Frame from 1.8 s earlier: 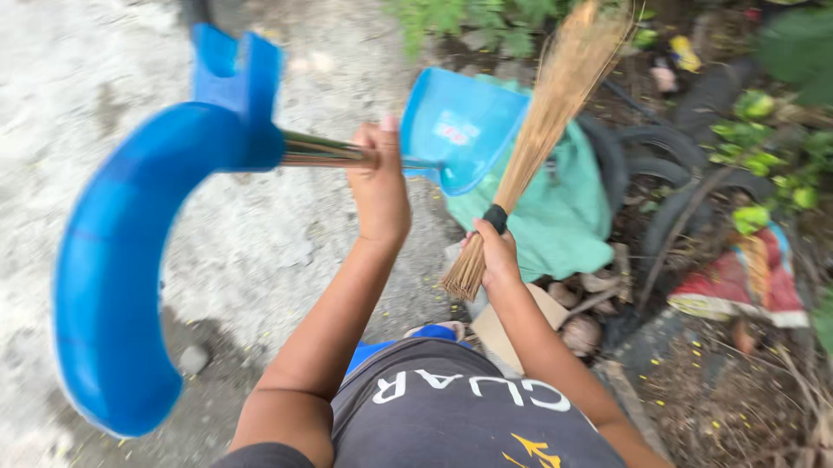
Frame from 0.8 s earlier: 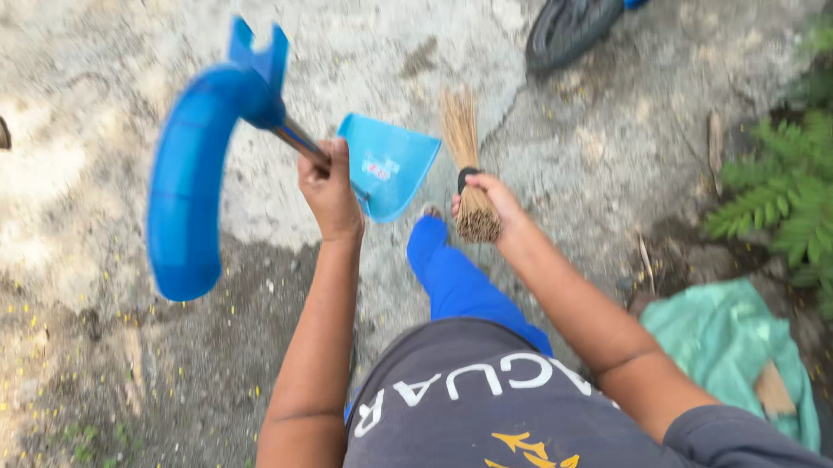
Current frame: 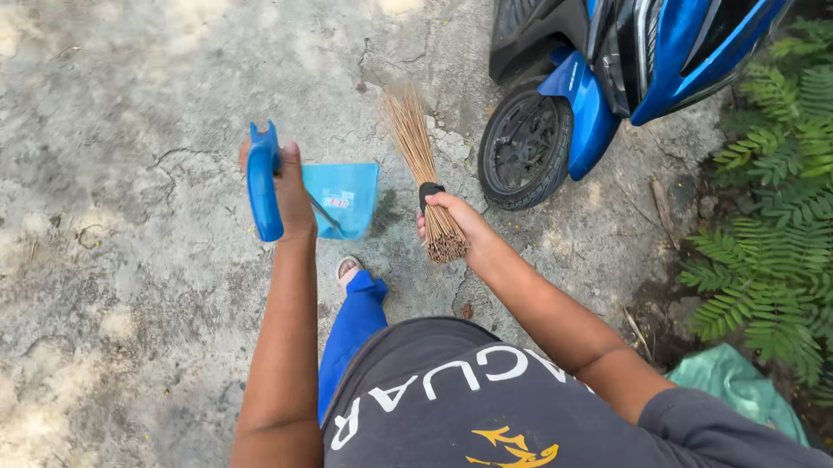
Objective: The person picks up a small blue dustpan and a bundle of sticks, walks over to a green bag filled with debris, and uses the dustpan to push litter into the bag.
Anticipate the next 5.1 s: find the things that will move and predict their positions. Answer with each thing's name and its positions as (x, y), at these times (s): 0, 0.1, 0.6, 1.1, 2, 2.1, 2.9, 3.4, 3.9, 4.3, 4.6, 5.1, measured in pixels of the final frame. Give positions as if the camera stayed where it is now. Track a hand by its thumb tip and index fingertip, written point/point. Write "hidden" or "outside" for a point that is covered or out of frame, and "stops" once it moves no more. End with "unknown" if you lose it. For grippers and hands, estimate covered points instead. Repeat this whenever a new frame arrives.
blue long-handled dustpan: (325, 205) (314, 152) outside outside outside outside outside outside outside outside outside outside
stick bundle broom: (424, 175) (423, 137) outside outside outside outside outside outside outside outside outside outside
left hand: (292, 143)/(278, 140) (259, 93)/(248, 93) outside outside outside outside outside outside outside outside outside outside
right hand: (435, 200)/(429, 211) (424, 160)/(416, 173) outside/(385, 14) outside outside outside outside outside outside outside outside outside

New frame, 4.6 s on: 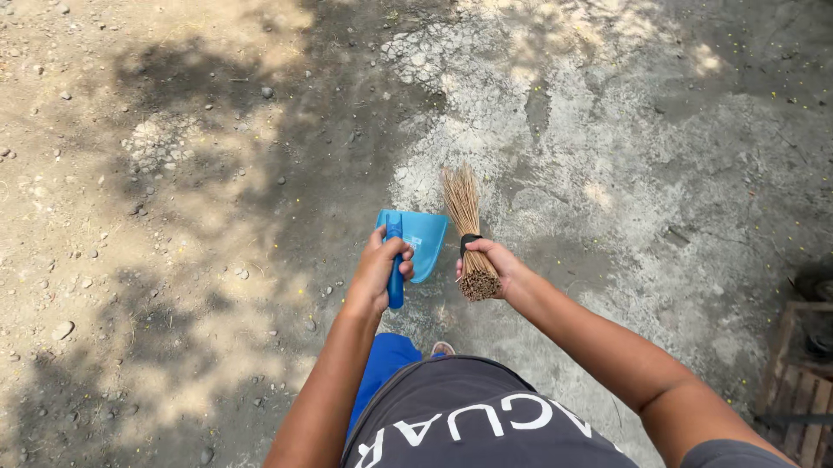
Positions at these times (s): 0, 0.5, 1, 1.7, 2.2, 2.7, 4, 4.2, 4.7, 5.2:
blue long-handled dustpan: (410, 244) (396, 32) outside outside outside outside outside outside outside outside
stick bundle broom: (470, 234) (440, 55) outside outside outside outside outside outside outside outside
left hand: (408, 243)/(397, 223) (411, 29)/(399, 29) outside outside outside outside outside outside outside outside
right hand: (472, 242)/(464, 251) (447, 51)/(440, 63) outside outside outside outside outside outside outside outside

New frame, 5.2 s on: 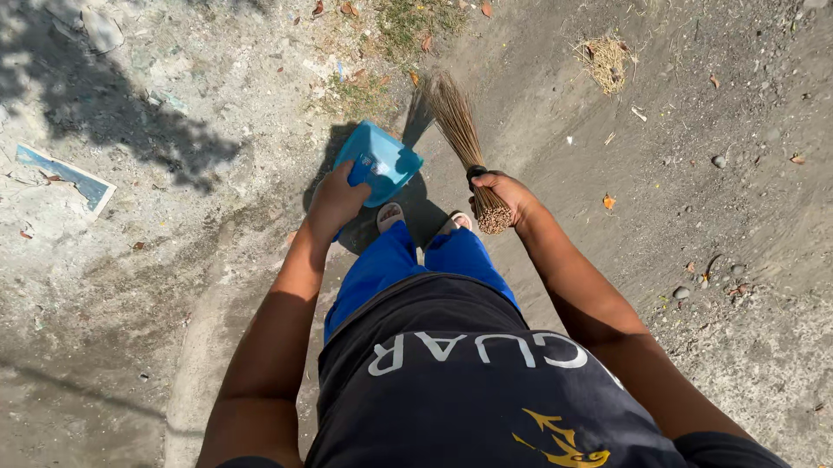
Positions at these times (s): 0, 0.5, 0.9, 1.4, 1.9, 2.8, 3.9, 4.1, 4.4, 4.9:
blue long-handled dustpan: (376, 164) (366, 141) (397, 128) (430, 19) outside outside outside outside outside outside
stick bundle broom: (469, 153) (443, 161) (483, 121) (514, 17) outside outside outside outside outside outside
left hand: (364, 189)/(348, 160) (389, 167)/(372, 146) (381, 139)/(369, 124) (444, 40)/(434, 27) outside outside outside outside outside outside
right hand: (475, 180)/(473, 185) (457, 187)/(459, 193) (520, 148)/(508, 140) (523, 51)/(518, 52) outside/(578, 6) outside outside outside outside outside

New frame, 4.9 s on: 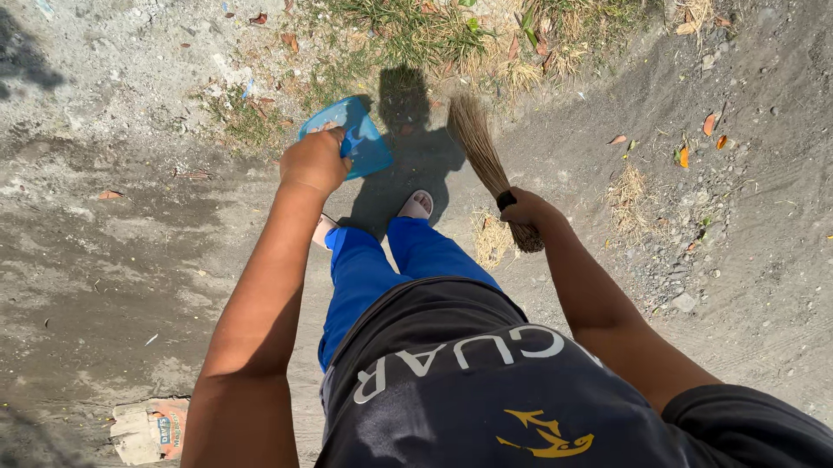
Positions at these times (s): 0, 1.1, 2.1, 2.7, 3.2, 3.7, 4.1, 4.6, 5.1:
blue long-handled dustpan: (349, 138) (288, 185) (147, 227) (102, 187) (95, 118) (94, 115) (108, 125) (179, 91) (452, 116)
stick bundle broom: (491, 173) (441, 154) (290, 183) (290, 90) (246, 118) (236, 129) (245, 103) (324, 102) (528, 164)
left hand: (347, 164)/(343, 132) (281, 212)/(269, 185) (131, 241)/(114, 223) (78, 227)/(66, 204) (78, 115)/(68, 99) (62, 113)/(58, 99) (85, 127)/(75, 111) (157, 130)/(159, 111) (417, 152)/(420, 137)
right hand: (500, 222)/(502, 197) (473, 204)/(472, 173) (318, 234)/(325, 215) (327, 139)/(341, 112) (292, 109)/(300, 106) (276, 136)/(285, 133) (267, 146)/(279, 138) (347, 169)/(347, 179) (500, 220)/(508, 214)

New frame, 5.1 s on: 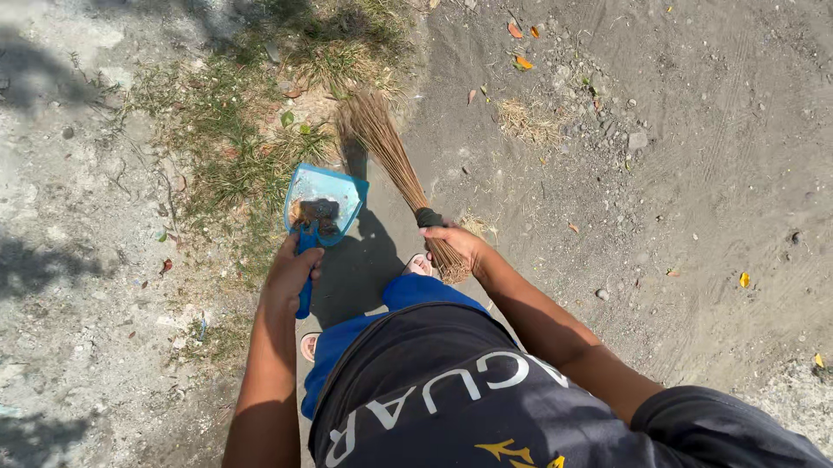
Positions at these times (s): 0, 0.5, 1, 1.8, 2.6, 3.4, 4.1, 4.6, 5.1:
blue long-handled dustpan: (321, 208) (469, 67) (507, 7) outside outside outside outside (432, 27) (391, 55)
stick bundle broom: (406, 182) (558, 127) (575, 68) outside outside outside outside outside (460, 18)
yellow-orange leaf: (523, 62) (523, 62) (523, 62) (525, 63) (477, 62) (447, 63) (440, 98) (373, 162) hidden
red-orange leaf: (514, 30) (514, 30) (514, 30) (514, 30) (514, 30) (494, 46) (450, 75) (377, 138) hidden
left hand: (322, 251)/(317, 239) (454, 96)/(453, 90) (504, 18)/(492, 16) outside outside outside outside (442, 51)/(428, 61) (373, 46)/(364, 60)
right hand: (426, 232)/(432, 222) (543, 160)/(551, 159) (579, 98)/(581, 98) (645, 25)/(636, 26) outside outside outside (490, 21)/(492, 28) outside/(497, 6)

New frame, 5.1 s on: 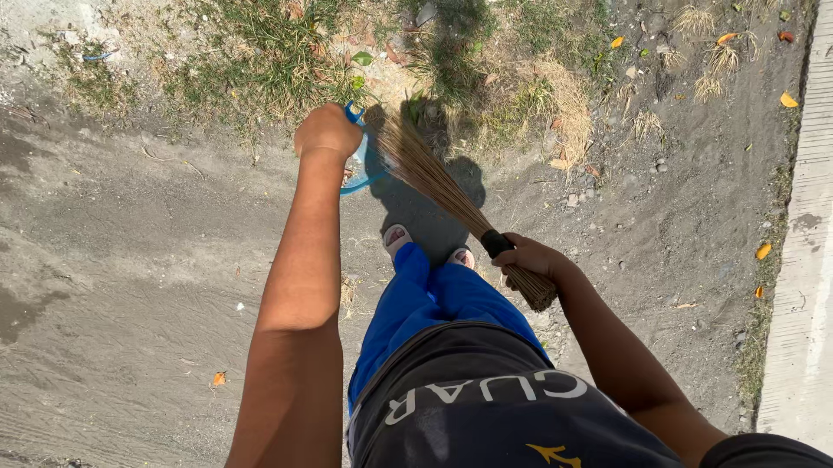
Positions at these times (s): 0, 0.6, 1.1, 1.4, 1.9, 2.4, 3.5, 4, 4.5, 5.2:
blue long-handled dustpan: (359, 153) (363, 142) (348, 126) (317, 134) (291, 151) (270, 138) (225, 140) (249, 111) (281, 91) (265, 46)
stick bundle broom: (462, 211) (472, 172) (437, 186) (472, 205) (422, 195) (390, 191) (325, 157) (416, 115) (403, 51) (381, 32)
yellow-orange leaf: hidden hidden hidden (290, 121) hidden hidden (207, 137) (221, 107) (256, 87) (238, 49)
left hand: (351, 130)/(341, 125) (369, 125)/(353, 122) (347, 122)/(335, 118) (294, 140)/(282, 137) (279, 140)/(272, 134) (265, 143)/(260, 135) (188, 139)/(183, 134) (219, 152)/(209, 145) (267, 123)/(260, 116) (230, 100)/(221, 89)
right hand: (494, 260)/(494, 245) (511, 207)/(510, 197) (479, 216)/(476, 203) (469, 243)/(475, 245) (446, 243)/(452, 230) (427, 227)/(431, 218) (351, 195)/(362, 183) (429, 170)/(437, 159) (440, 95)/(444, 87) (397, 67)/(397, 79)

